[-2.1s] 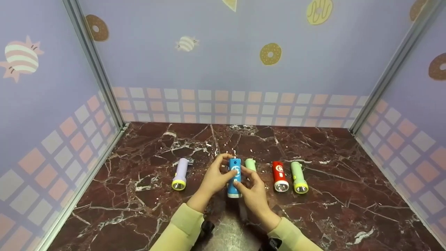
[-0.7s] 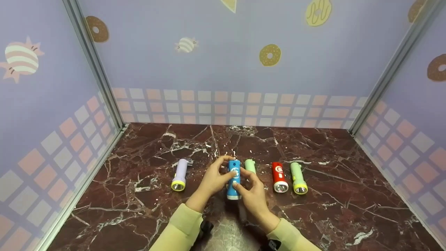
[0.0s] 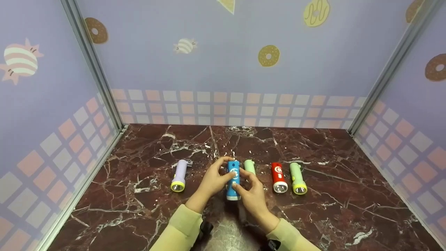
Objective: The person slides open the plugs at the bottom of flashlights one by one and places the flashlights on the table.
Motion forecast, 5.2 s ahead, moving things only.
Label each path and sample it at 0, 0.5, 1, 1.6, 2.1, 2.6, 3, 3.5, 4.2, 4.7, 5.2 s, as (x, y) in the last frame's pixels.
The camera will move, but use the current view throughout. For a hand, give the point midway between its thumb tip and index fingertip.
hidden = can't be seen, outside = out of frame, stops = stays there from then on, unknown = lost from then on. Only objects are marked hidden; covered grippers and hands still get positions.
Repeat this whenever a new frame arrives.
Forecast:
left hand: (233, 164) (232, 164) (232, 164) (233, 165) (233, 164) (233, 164) (232, 161) (234, 162) (232, 162) (228, 160) (224, 159)

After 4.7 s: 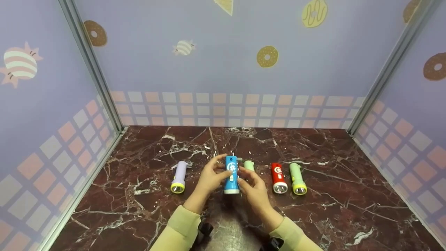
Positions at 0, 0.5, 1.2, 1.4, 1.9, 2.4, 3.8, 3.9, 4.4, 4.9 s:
blue flashlight: (231, 175) (228, 174) (227, 174) (224, 173) (214, 170) (205, 171) (199, 177) stops
left hand: (228, 161) (224, 160) (222, 160) (220, 160) (210, 157) (202, 157) (194, 167) stops
right hand: (236, 171) (232, 175) (230, 174) (227, 174) (216, 170) (208, 169) (201, 174) stops

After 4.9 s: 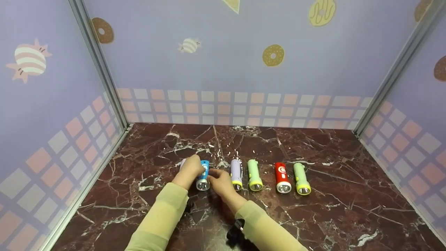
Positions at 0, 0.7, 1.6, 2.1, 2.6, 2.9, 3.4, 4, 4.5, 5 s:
left hand: (199, 165) (210, 156) (227, 161) (231, 165) (229, 165) (228, 161) (229, 160) (233, 161) stops
right hand: (206, 171) (219, 161) (234, 167) (235, 170) (233, 170) (233, 168) (234, 165) (238, 166) stops

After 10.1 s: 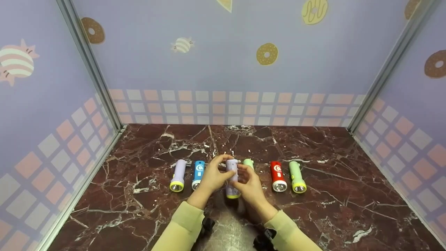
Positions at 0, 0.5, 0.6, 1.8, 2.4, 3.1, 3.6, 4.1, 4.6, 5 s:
left hand: (232, 162) (232, 163) (232, 163) (232, 164) (233, 163) (233, 161) (232, 162) (228, 159) (224, 157) (223, 158)

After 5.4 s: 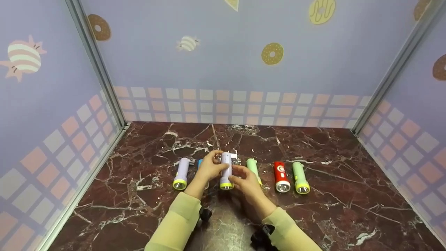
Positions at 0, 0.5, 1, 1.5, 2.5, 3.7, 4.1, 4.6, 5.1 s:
left hand: (223, 157) (220, 157) (218, 159) (217, 163) (216, 163) (216, 159) (222, 150) (234, 152) (244, 158)
right hand: (228, 169) (224, 168) (223, 168) (222, 170) (221, 171) (225, 167) (232, 162) (246, 157) (255, 159)

